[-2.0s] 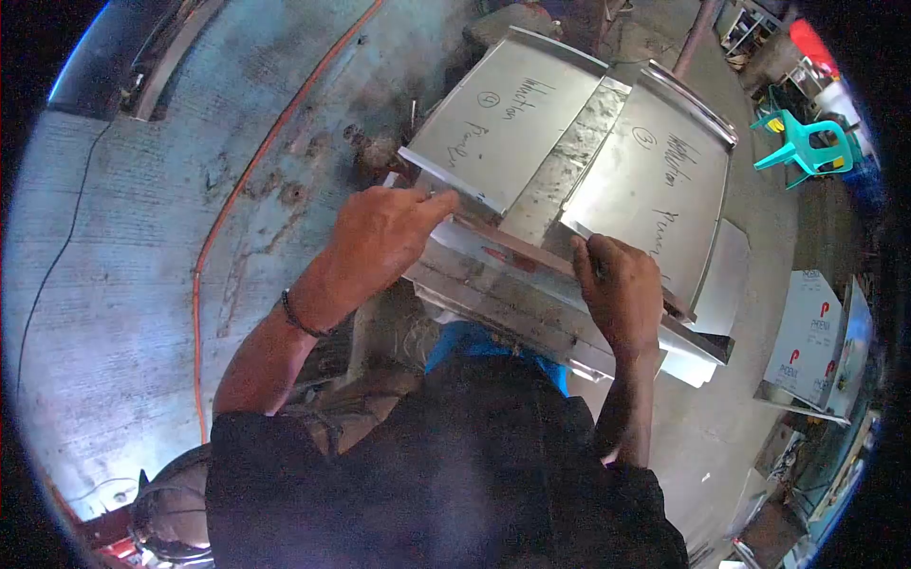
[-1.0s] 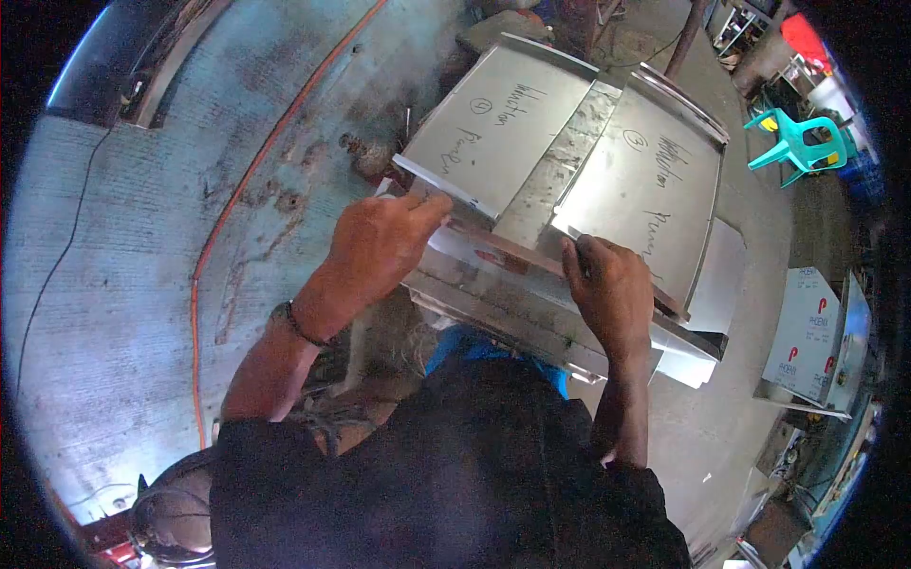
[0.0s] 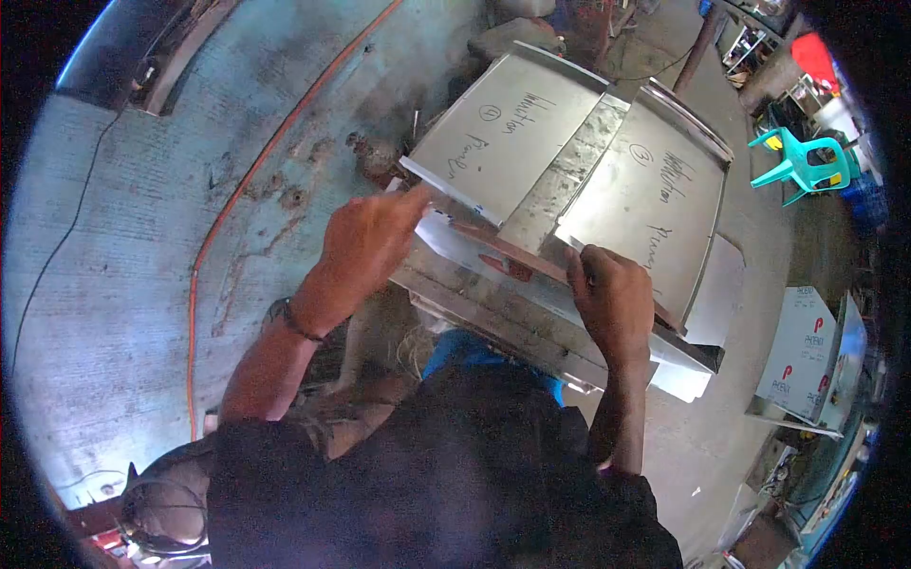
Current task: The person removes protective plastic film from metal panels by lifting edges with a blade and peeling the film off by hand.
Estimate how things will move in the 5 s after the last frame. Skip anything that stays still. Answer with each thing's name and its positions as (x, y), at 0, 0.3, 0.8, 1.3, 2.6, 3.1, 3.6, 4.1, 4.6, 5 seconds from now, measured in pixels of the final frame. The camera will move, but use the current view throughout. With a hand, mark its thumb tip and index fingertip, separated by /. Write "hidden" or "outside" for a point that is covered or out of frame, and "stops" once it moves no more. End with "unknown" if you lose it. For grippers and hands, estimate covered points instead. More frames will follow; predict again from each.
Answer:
left hand: (422, 212)/(418, 203) (427, 221)/(419, 212) (437, 221)/(431, 213) (422, 206)/(421, 188) (421, 231)/(413, 215) (439, 230)/(428, 221) (449, 233)/(438, 223) (440, 228)/(424, 225) (432, 226)/(421, 213) (355, 185)/(341, 180)

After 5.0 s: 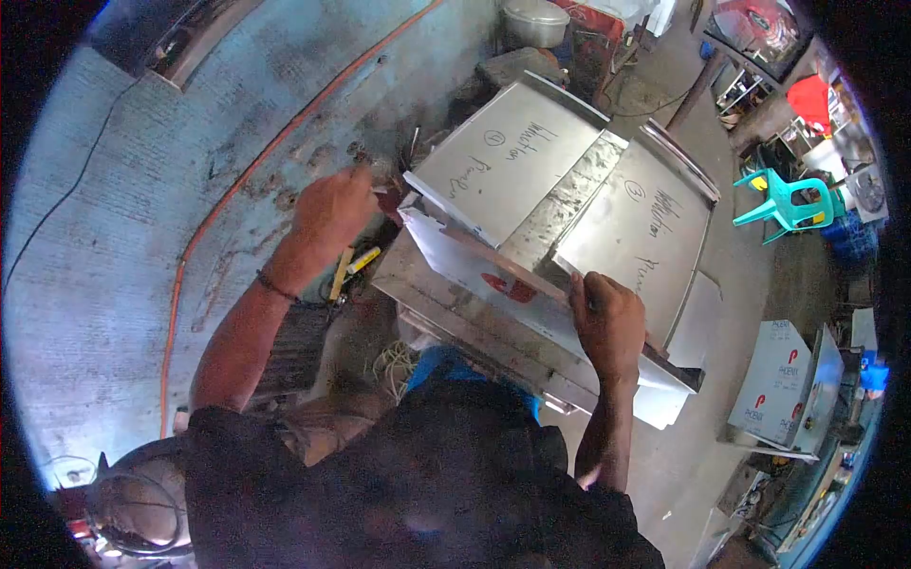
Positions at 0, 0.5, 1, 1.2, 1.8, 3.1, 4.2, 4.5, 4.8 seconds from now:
metal panel with white protective film and red logo: (535, 302) (472, 279) (472, 279) (472, 279) (476, 277) (488, 281) (497, 288) stops
small thin blade: (379, 192) (490, 211) (485, 228) (494, 255) hidden hidden hidden hidden hidden
left hand: (372, 193)/(359, 186) (479, 224)/(469, 216) (465, 215)/(461, 202) (377, 197)/(380, 180) (420, 257)/(411, 245) (408, 240)/(402, 236) (423, 248)/(418, 236) (428, 251)/(426, 233) (401, 227)/(395, 219)
right hand: (578, 278)/(592, 299) (527, 237)/(540, 227) (503, 217)/(506, 228) (503, 218)/(502, 218) (475, 242)/(492, 255) (464, 252)/(492, 261) stops

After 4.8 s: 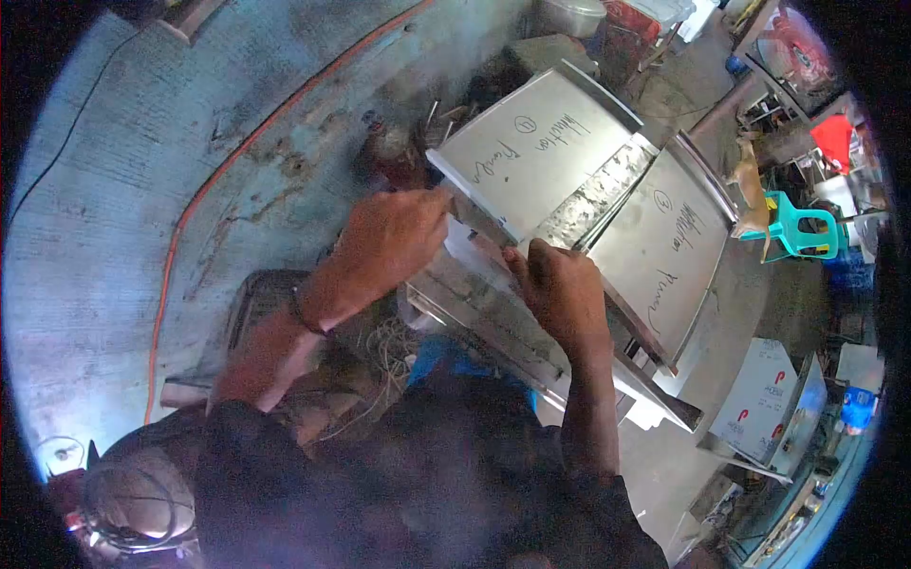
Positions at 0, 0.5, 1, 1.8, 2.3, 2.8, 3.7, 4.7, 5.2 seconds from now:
metal panel with white protective film and red logo: (549, 302) (542, 313) (554, 306) (463, 294) (372, 244) (372, 244) (388, 233) (477, 266) (425, 237)
small thin blade: hidden hidden hidden hidden (542, 221) (558, 201) hidden (417, 235) (434, 232)
left hand: (440, 220)/(434, 210) (478, 252)/(478, 232) (438, 221)/(426, 210) (480, 247)/(473, 230) (529, 260)/(525, 231) (392, 232)/(388, 203) (387, 220)/(390, 219) (413, 243)/(410, 238) (436, 233)/(434, 231)
right hand: (511, 257)/(536, 267) (508, 257)/(531, 268) (514, 257)/(535, 262) (493, 251)/(529, 253) (575, 228)/(563, 243) (564, 203)/(559, 223) (519, 222)/(562, 248) (485, 280)/(527, 273) (463, 189)/(486, 228)

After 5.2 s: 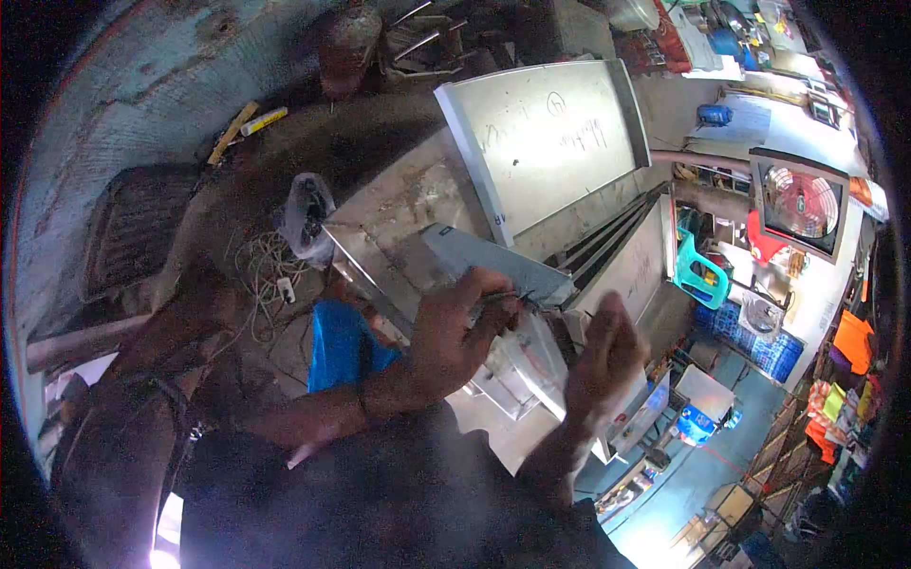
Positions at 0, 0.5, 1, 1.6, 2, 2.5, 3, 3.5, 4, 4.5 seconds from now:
metal panel with white protective film and red logo: (527, 334) (534, 332) (564, 334) (666, 400) (672, 408) (651, 404) stops
small thin blade: (508, 296) (515, 297) hidden hidden hidden hidden (584, 297) (576, 305) stops
left hand: (514, 304)/(505, 291) (502, 312)/(493, 296) (545, 289)/(568, 267) (567, 296)/(591, 283) (572, 303)/(589, 293) (561, 295)/(583, 283) (572, 299)/(586, 286) (561, 302)/(575, 289) (556, 314)/(564, 301) (557, 307)/(563, 297)
right hand: (601, 292)/(591, 339) (590, 276)/(565, 317) (580, 279)/(559, 309) (578, 292)/(560, 312) stops

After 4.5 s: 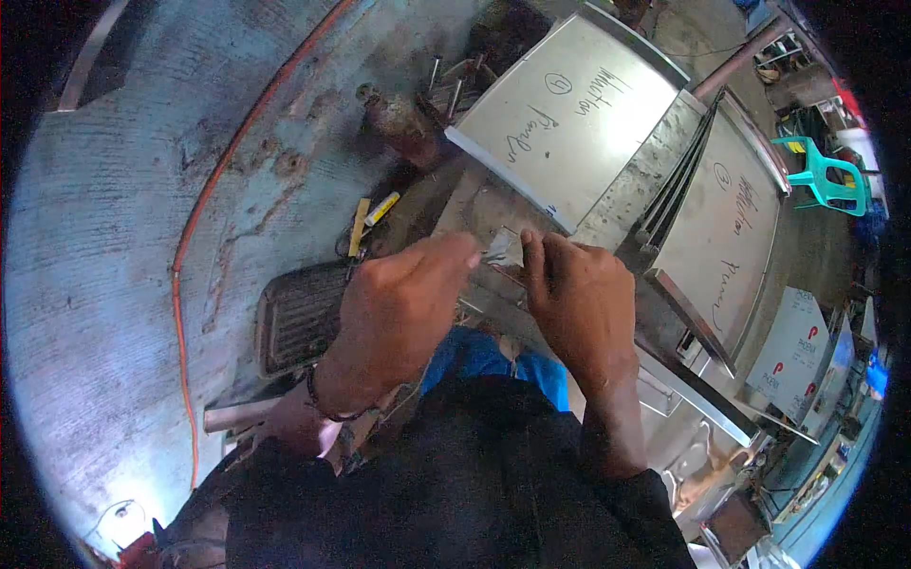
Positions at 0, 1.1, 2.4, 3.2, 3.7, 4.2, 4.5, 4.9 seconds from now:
metal panel with white protective film and red logo: (609, 334) (566, 324) (616, 344) (627, 347) stops
small thin blade: (491, 255) (489, 256) (501, 259) (509, 261) (502, 258) hidden hidden hidden
left hand: (466, 262)/(464, 252) (483, 292)/(480, 279) (490, 282)/(480, 278) (502, 282)/(492, 278) (497, 275)/(484, 272) (504, 281)/(493, 277) (506, 278)/(493, 274) (493, 272)/(480, 268)

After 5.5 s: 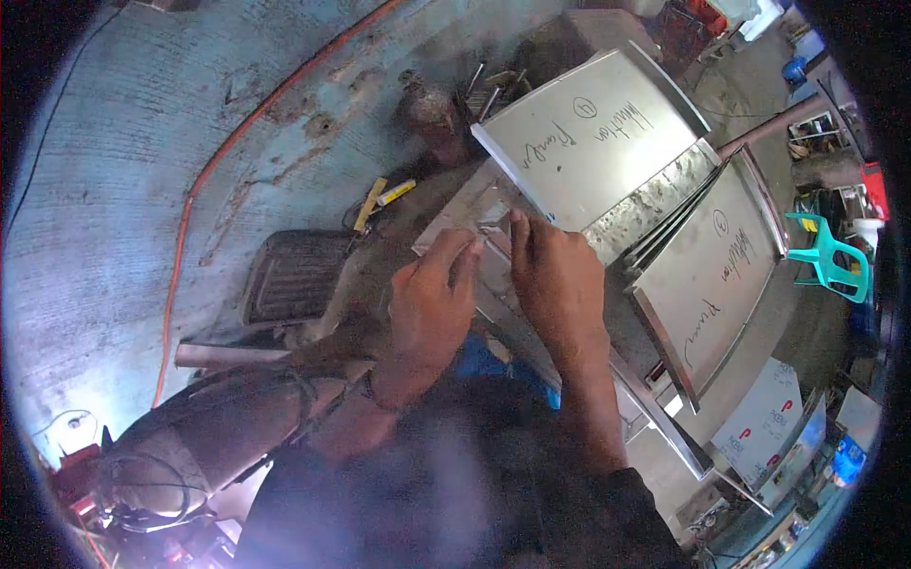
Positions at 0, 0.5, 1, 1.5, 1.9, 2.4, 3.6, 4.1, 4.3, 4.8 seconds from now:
metal panel with white protective film and red logo: (572, 337) (573, 338) (587, 341) (588, 342) (576, 332) (490, 278) (483, 263) stops
left hand: (477, 248)/(470, 242) (489, 247)/(481, 240) (488, 238)/(478, 235) (486, 240)/(478, 234) (458, 220)/(447, 215) (466, 248)/(464, 242) (470, 249)/(470, 240) (470, 249)/(472, 240) (467, 251)/(467, 241) (463, 250)/(464, 239)
right hand: (515, 218)/(530, 246) (517, 219)/(530, 247) (517, 220)/(530, 245) (517, 219)/(532, 244) (520, 217)/(534, 246) (491, 221)/(527, 251) (507, 226)/(537, 250) stops

